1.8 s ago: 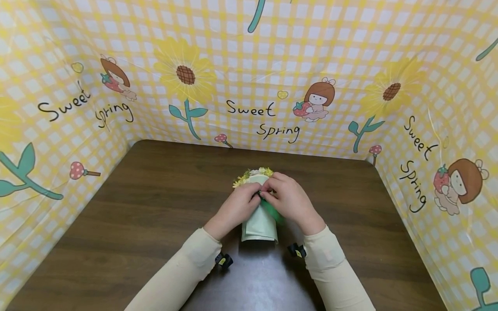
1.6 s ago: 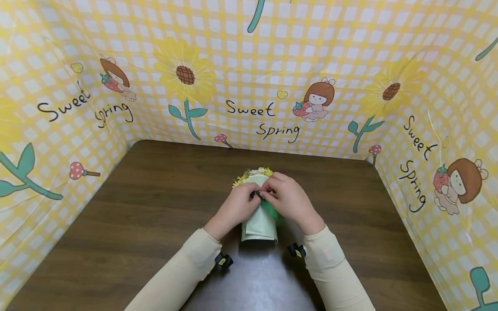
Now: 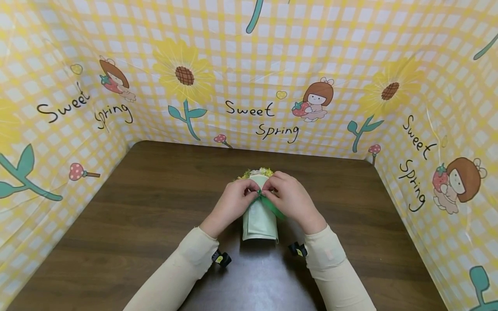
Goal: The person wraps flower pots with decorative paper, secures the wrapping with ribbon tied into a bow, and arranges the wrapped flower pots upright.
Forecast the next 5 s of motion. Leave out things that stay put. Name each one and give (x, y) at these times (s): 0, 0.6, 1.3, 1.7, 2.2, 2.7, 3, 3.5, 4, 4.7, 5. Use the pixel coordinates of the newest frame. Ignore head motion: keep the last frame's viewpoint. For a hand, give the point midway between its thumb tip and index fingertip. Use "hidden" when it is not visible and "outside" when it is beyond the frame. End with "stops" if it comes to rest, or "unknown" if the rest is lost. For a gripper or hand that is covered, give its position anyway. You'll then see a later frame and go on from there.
left hand: (251, 191) (250, 190) (250, 189) (248, 190) (246, 191) (244, 191) (243, 192) stops

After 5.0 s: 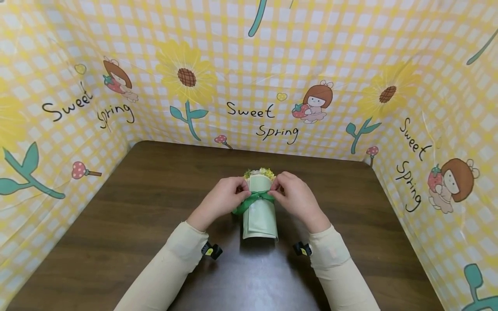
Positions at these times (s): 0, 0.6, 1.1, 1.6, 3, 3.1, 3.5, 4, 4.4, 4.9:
right hand: (263, 192) (265, 194) (268, 195) (270, 197) (274, 199) (274, 198) (276, 198) stops

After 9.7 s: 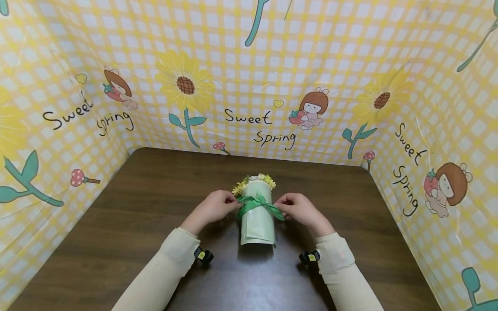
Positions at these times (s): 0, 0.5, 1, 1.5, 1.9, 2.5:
flower pot wrapped in pale green paper: (258, 213) (257, 213) (256, 213) (257, 213) (259, 206) (260, 198)
left hand: (231, 205) (236, 210) (236, 212) (238, 213) (239, 203) (239, 197)
right hand: (267, 206) (263, 213) (260, 216) (260, 216) (262, 209) (265, 200)

